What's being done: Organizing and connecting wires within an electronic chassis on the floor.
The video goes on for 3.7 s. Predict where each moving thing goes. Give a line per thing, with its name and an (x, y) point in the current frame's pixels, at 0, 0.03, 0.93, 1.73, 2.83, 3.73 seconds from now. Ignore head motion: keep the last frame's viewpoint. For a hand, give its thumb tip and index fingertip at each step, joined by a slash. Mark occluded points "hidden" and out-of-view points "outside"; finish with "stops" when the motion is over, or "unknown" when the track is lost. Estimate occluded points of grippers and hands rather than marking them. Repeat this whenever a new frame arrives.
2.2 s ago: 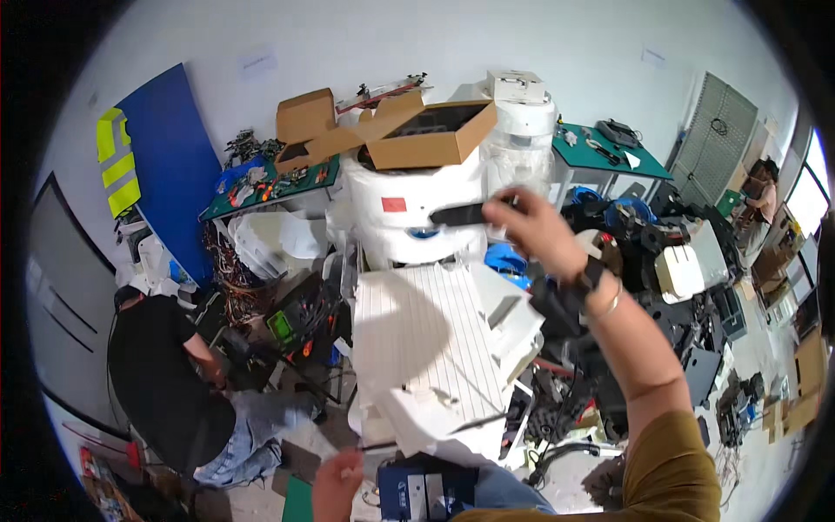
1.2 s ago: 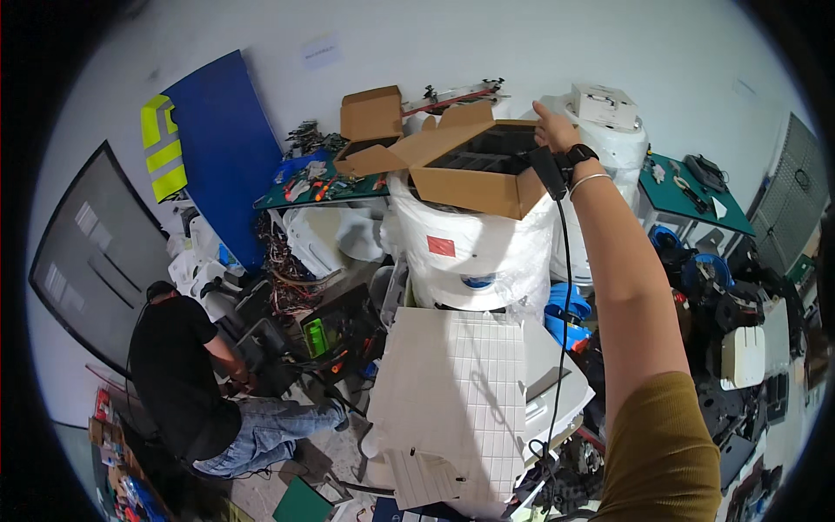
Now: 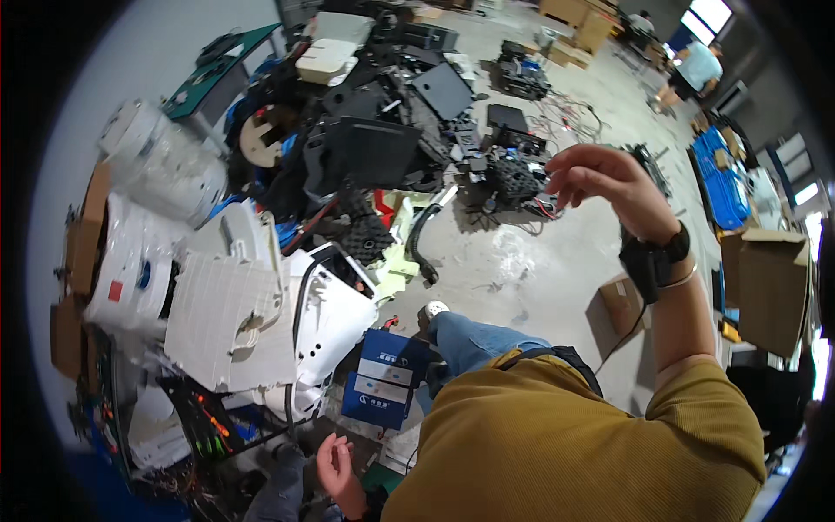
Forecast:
left hand: (344, 448)/(335, 436) (348, 445)/(337, 432) (477, 303)/(469, 296) (598, 169)/(592, 168) (632, 146)/(626, 146) (582, 90)/(578, 91)
right hand: (575, 169)/(555, 169) (579, 178)/(559, 178) (592, 309)/(588, 314) (663, 250)/(660, 251) (684, 194)/(683, 195) (678, 125)/(677, 127)

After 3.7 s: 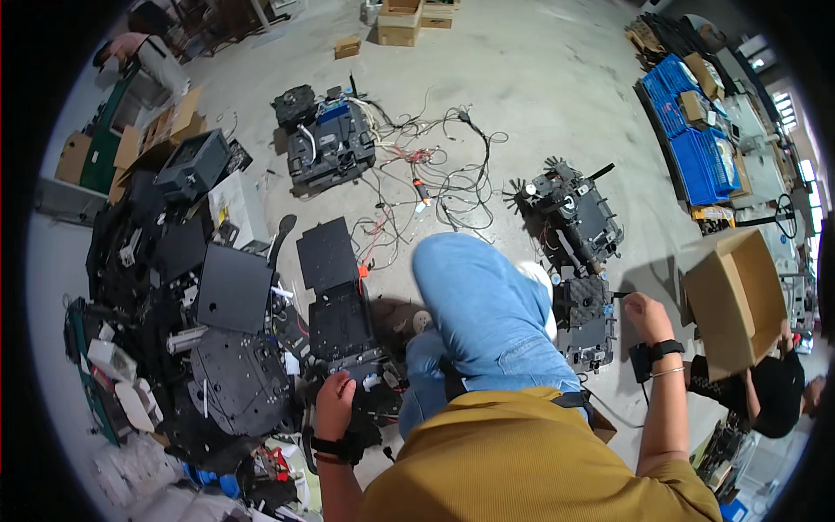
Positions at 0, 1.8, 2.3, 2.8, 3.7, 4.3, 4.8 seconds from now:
tangled bundle of black and red cables: (444, 167) (444, 167) (444, 167) (444, 167) (444, 167) (429, 167) (420, 167)
red chassis wire: (376, 239) (376, 239) (376, 239) (376, 239) (376, 239) (370, 266) (382, 258)
left hand: (352, 385)/(348, 378) (189, 445)/(194, 449) (236, 270)/(232, 264) (338, 216)/(335, 208) (386, 257)/(380, 245) (407, 253)/(405, 253) (376, 275)/(369, 266)

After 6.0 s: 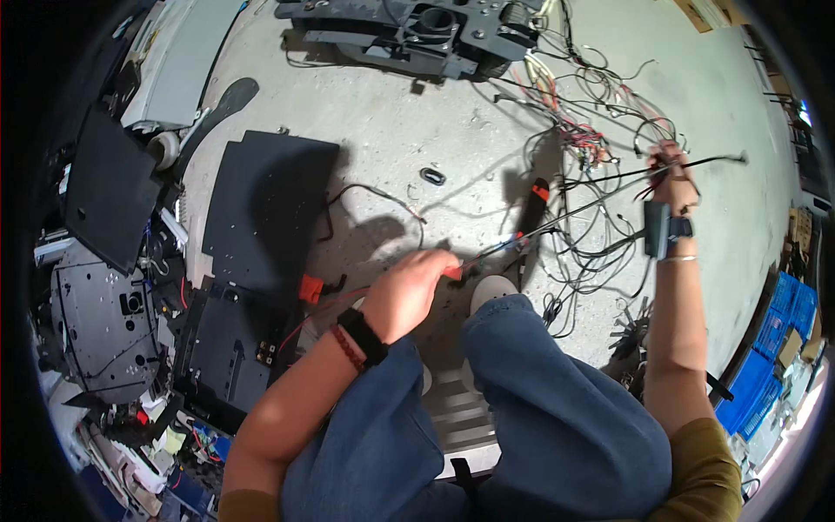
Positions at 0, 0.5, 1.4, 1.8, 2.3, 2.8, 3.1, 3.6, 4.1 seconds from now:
tangled bundle of black and red cables: (600, 150) (584, 154) stops
red chassis wire: (450, 273) (309, 260) (365, 217) (348, 235) (365, 247) (370, 251) (348, 305) (210, 355) (240, 284)
black chassis wire: (382, 258) (379, 264) (377, 251) (367, 249) (385, 258) (354, 246) (360, 290) (218, 402) hidden
orange and black electric screwdriver: (532, 211) (532, 211) (532, 211) (532, 211) (533, 215) (570, 198) (568, 192) (627, 216) (533, 218)
left hand: (439, 273)/(452, 263) (349, 275)/(354, 267) (339, 289)/(337, 278) (325, 298)/(316, 268) (334, 309)/(332, 282) (345, 294)/(342, 299) (348, 318)/(351, 320) (231, 417)/(220, 400) (327, 345)/(326, 343)
right hand: (675, 152)/(669, 145) (659, 193)/(660, 183) (676, 158)/(673, 152) (549, 244)/(543, 230) (535, 218)/(526, 211) (565, 203)/(572, 195) (571, 200)/(580, 194) (630, 236)/(639, 212) (537, 233)/(547, 217)

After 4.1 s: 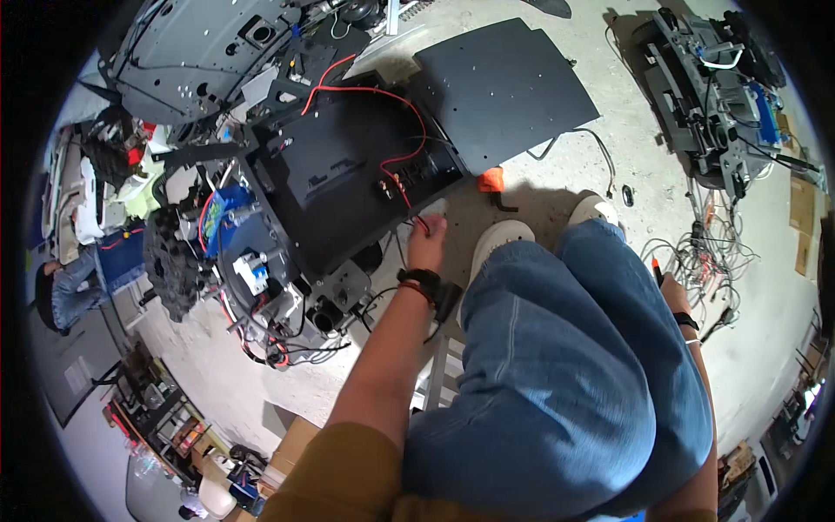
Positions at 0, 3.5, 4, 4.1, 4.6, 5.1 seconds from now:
orange and black electric screwdriver: (659, 275) (650, 335) stops
single metal hex key: hidden (568, 378) (568, 378) (570, 372) (574, 359) (630, 302)
black cable with plug: hidden (701, 389) (609, 377) (606, 364) stops
right hand: (657, 286)/(665, 282) (706, 403)/(698, 400) (589, 389)/(590, 388) (567, 380)/(564, 383) (566, 364)/(567, 367) (618, 308)/(616, 310)

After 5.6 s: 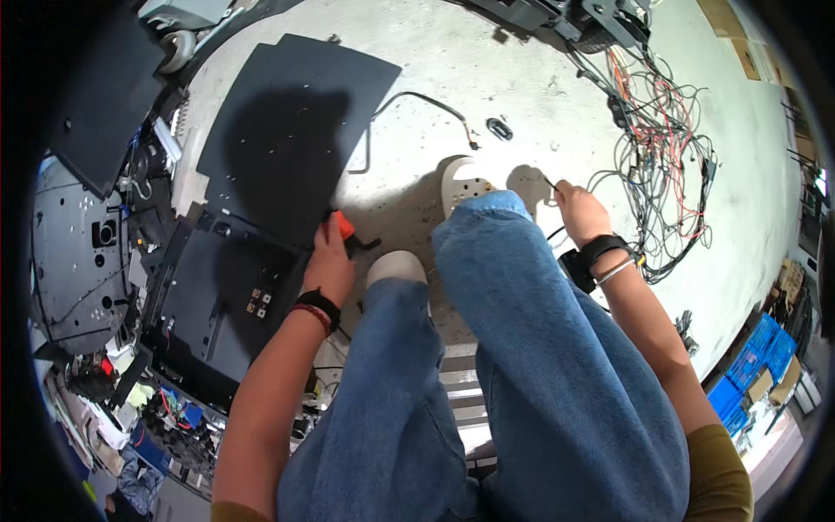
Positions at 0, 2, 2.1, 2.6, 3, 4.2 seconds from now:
hex key set in orange holder: (341, 227) (414, 247) (413, 248) (429, 248) (436, 258) (421, 229)
single metal hex key: (552, 185) (457, 218) (457, 218) (451, 209) (426, 236) (442, 222)
left hand: (351, 259)/(333, 214) (411, 230)/(424, 211) (411, 231)/(423, 213) (447, 272)/(430, 215) (454, 287)/(443, 214) (423, 235)/(416, 184)
right hand: (559, 196)/(564, 196) (493, 221)/(488, 210) (494, 219)/(488, 208) (474, 238)/(485, 220) (463, 240)/(458, 218) (472, 228)/(442, 200)

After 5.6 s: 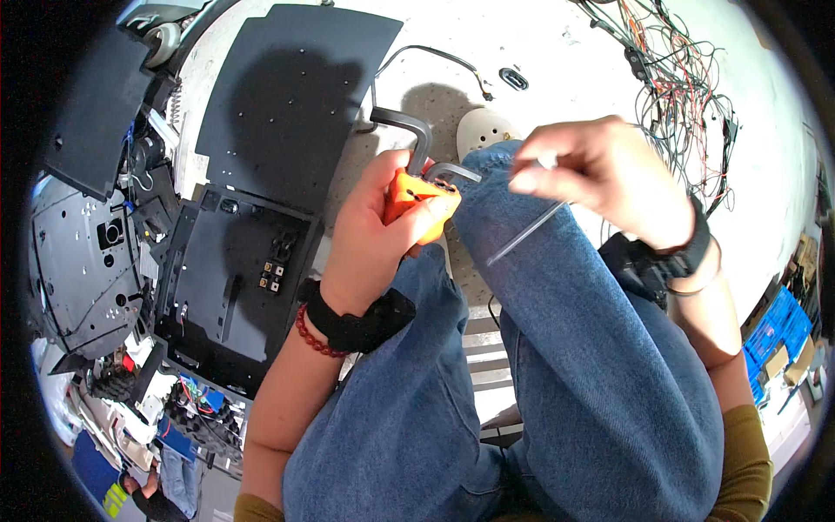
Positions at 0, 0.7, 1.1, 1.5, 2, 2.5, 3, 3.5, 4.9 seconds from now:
hex key set in orange holder: (420, 202) (420, 199) (433, 207) (464, 211) (448, 204) (454, 201) (439, 188) (367, 105) hidden
single metal hex key: (527, 232) (522, 114) (500, 187) (498, 174) (477, 169) (462, 128) (445, 86) (426, 44) (505, 41)
left hand: (442, 208)/(427, 167) (420, 206)/(422, 157) (441, 230)/(438, 175) (475, 219)/(453, 165) (450, 205)/(448, 164) (460, 213)/(441, 166) (464, 209)/(447, 166) (393, 105)/(390, 95) (364, 167)/(337, 111)
right hand: (522, 183)/(531, 175) (574, 111)/(572, 110) (548, 177)/(544, 163) (502, 131)/(445, 54) (490, 161)/(471, 163) (475, 191)/(474, 186) (475, 182)/(484, 191) (447, 38)/(442, 54) (581, 33)/(548, 40)

